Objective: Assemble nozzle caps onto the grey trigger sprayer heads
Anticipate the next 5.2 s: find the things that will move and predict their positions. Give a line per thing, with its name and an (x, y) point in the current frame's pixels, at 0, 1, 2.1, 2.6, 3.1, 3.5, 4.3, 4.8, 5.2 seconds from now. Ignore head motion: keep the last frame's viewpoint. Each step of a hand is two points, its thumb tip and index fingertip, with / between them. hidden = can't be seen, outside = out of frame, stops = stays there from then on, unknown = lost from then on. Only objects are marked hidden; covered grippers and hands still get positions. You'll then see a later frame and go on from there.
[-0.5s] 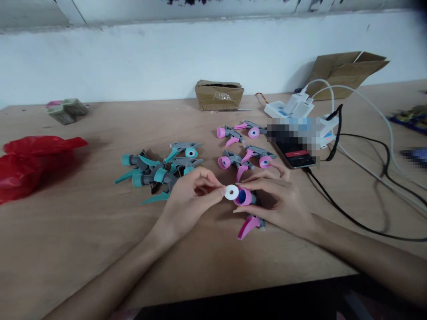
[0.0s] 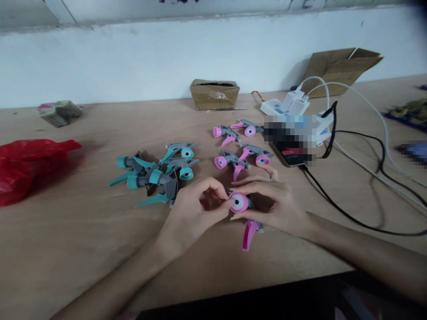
pink and grey trigger sprayer head: (248, 212) (247, 211) hidden hidden (256, 144) stops
white ring washer: (238, 202) hidden hidden hidden (252, 141) stops
pink and grey trigger sprayer head: (227, 134) (227, 134) (227, 134) (212, 132) (241, 229) (252, 228) (248, 220) (250, 215) (246, 222)
left hand: (232, 203)/(226, 202) (229, 208)/(231, 209) (220, 194)/(226, 192) (216, 195)/(224, 195) (227, 205)/(226, 205) (231, 224)/(236, 223) (230, 222)/(230, 217) (232, 214)/(236, 208) (232, 218)/(234, 214)
right hand: (236, 217)/(234, 195) (236, 212)/(232, 197) (225, 136)/(221, 130) (207, 132)/(210, 126) (237, 225)/(229, 203) (243, 246)/(234, 217) (237, 236)/(237, 218) (239, 230)/(238, 208) (237, 235)/(238, 216)

